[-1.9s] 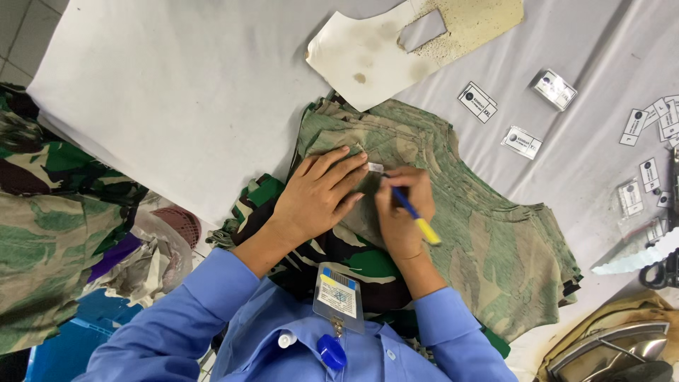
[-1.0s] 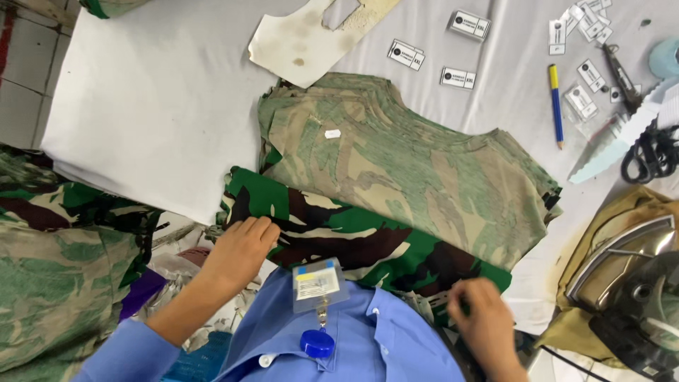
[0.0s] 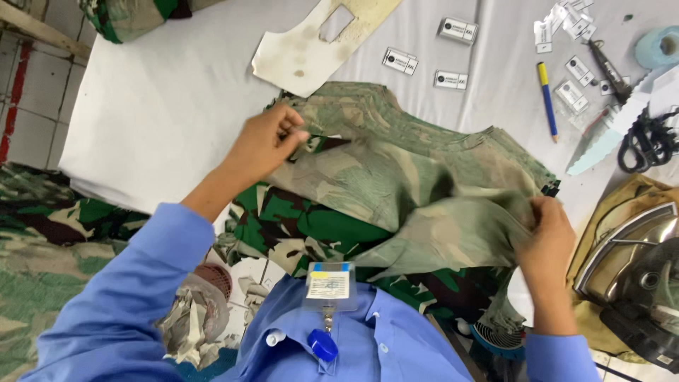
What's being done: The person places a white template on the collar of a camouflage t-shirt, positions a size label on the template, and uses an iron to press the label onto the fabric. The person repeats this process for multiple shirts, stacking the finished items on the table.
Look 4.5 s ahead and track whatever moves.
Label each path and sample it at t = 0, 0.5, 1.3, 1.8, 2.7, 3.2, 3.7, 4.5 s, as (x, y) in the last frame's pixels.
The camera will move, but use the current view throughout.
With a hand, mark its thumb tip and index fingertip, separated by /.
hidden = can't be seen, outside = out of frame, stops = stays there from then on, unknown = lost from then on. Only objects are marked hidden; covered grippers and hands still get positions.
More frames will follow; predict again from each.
white collar template: (320, 35) (320, 35) (320, 35) (320, 35) (320, 35) (320, 35) (320, 35) (407, 185)
camouflage shirt panel: (408, 207) (398, 193) (401, 189) (406, 188) (408, 207) (401, 175) stops
left hand: (306, 135)/(301, 130) (318, 131)/(315, 129) (311, 105)/(309, 103) (355, 144)/(356, 134) (328, 209)/(330, 192) (319, 111)/(312, 113) (318, 95)/(299, 53) (362, 134)/(361, 121)
right hand: (523, 229)/(526, 210) (473, 185)/(499, 185) (508, 175)/(522, 175) (502, 185)/(516, 181) (441, 334)/(436, 331) (472, 194)/(458, 180) (474, 176)/(480, 156) (485, 184)/(496, 196)

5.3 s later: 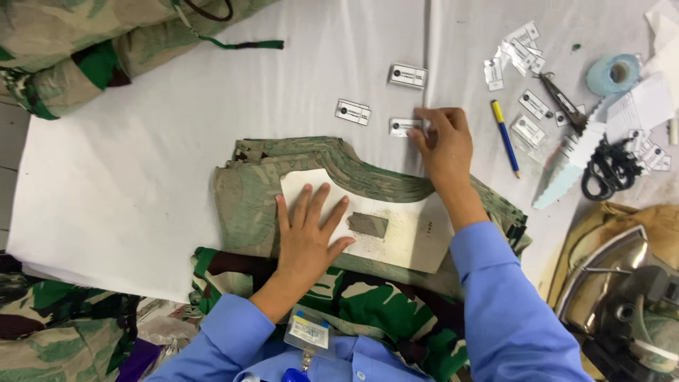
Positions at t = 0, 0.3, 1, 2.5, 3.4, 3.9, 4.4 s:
white XXL size label: (405, 127) (406, 125) (380, 188) (397, 210) (414, 167) (419, 161) (434, 147)
left hand: (356, 239)/(347, 199) (356, 236)/(347, 198) (361, 209)/(351, 176) (373, 195)/(370, 192) (391, 154)/(397, 154) (379, 125)/(379, 108) (412, 142)/(409, 118)
right hand: (411, 132)/(419, 115) (415, 129)/(420, 118) (391, 194)/(394, 184) (415, 211)/(415, 205) (431, 166)/(429, 158) (433, 157)/(429, 147) (445, 143)/(446, 132)

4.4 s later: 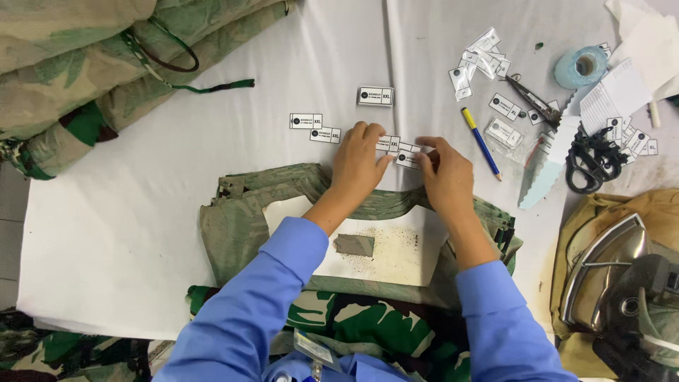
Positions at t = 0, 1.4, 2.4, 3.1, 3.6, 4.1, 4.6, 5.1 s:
white XXL size label: (410, 159) (415, 290) (393, 287) (414, 229) (419, 158) (449, 248) (411, 240) (411, 240)
left hand: (387, 158)/(381, 135) (383, 281)/(391, 284) (362, 269)/(370, 275) (376, 213)/(382, 226) (364, 158)/(366, 156) (325, 236)/(324, 224) (339, 264)/(323, 228) (339, 262)/(322, 224)
right hand: (419, 155)/(418, 144) (429, 280)/(429, 273) (412, 286)/(410, 284) (442, 232)/(442, 232) (431, 151)/(428, 141) (467, 236)/(468, 232) (428, 249)/(429, 253) (427, 247)/(426, 248)

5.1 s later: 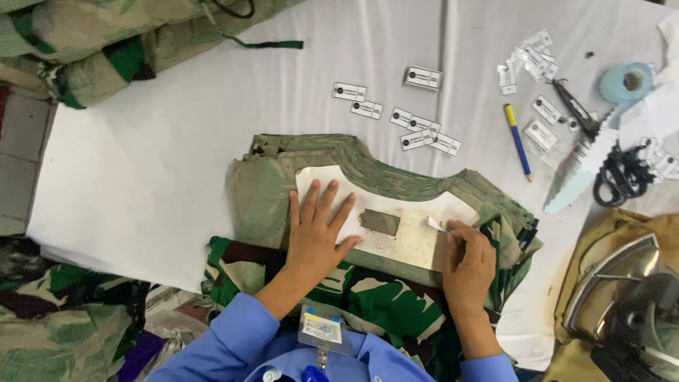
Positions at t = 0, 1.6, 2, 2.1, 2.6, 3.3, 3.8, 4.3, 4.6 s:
white collar template: (382, 220) (382, 220) (382, 220) (382, 220) (382, 220) (382, 220) (382, 223) (396, 104) (396, 104)
steam iron: (626, 310) (626, 310) (633, 304) (631, 301) (488, 266) (446, 258) (627, 306) (623, 310) (623, 310)
camouflage shirt panel: hidden hidden hidden hidden hidden hidden (349, 290) (353, 296) (383, 285)
white XXL size label: (438, 225) (382, 222) stops
left hand: (364, 237)/(354, 197) (357, 240)/(366, 214) (345, 238)/(366, 213) (344, 237)/(365, 212) (343, 238)/(363, 214) (334, 211)/(325, 186) (299, 186)/(300, 188) (272, 307)/(278, 299) (272, 270)/(277, 272)
right hand: (453, 234)/(453, 235) (399, 247)/(392, 222) (675, 302)/(667, 301) (669, 304)/(671, 350) (512, 257)/(516, 246) (433, 288)/(450, 258) (666, 300)/(674, 337) (433, 340)/(439, 343) (500, 294)/(500, 295)

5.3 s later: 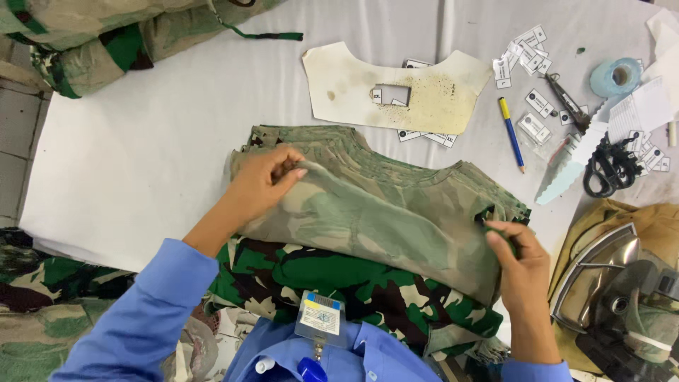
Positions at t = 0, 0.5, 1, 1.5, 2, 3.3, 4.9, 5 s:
white collar template: (395, 93) (395, 93) (395, 93) (389, 88) (377, 214) stops
steam iron: (615, 297) (615, 297) (615, 297) (615, 297) (615, 297) (615, 297) (614, 294) (586, 286)
white XXL size label: (413, 131) (413, 131) (413, 131) (413, 131) (413, 131) (468, 179) (376, 213) (376, 215)
left hand: (302, 172)/(303, 173) (330, 229)/(323, 178) (300, 93)/(285, 68) (308, 74)/(299, 69) (312, 179)/(306, 169) (361, 218)/(352, 186) (354, 232)/(366, 206) (354, 232)/(365, 206)
right hand: (490, 235)/(488, 226) (469, 222)/(480, 200) (448, 209)/(458, 186) (464, 215)/(473, 196) (456, 229)/(458, 234) (478, 190)/(484, 195) (658, 286)/(649, 284) unknown

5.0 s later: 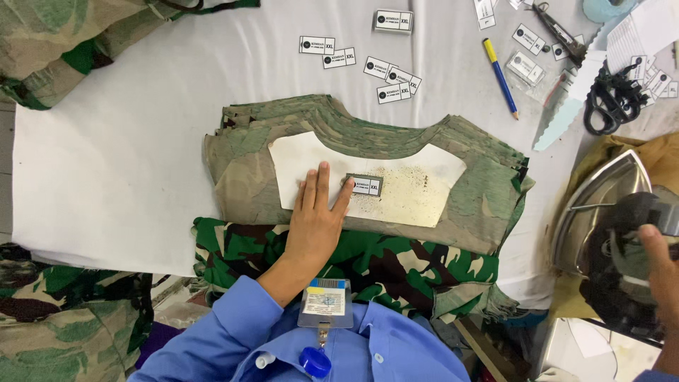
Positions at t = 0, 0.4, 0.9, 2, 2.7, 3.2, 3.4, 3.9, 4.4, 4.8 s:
white collar template: (365, 183) (365, 183) (365, 183) (321, 165) hidden hidden hidden (236, 36) (268, 40) (268, 40)
steam iron: (596, 232) (437, 206) (430, 212) outside (662, 277) outside (678, 338) outside (667, 268) (639, 227)
left hand: (344, 206)/(352, 178) (344, 205)/(350, 177) (338, 201)/(334, 169) (264, 131)/(252, 127) unknown

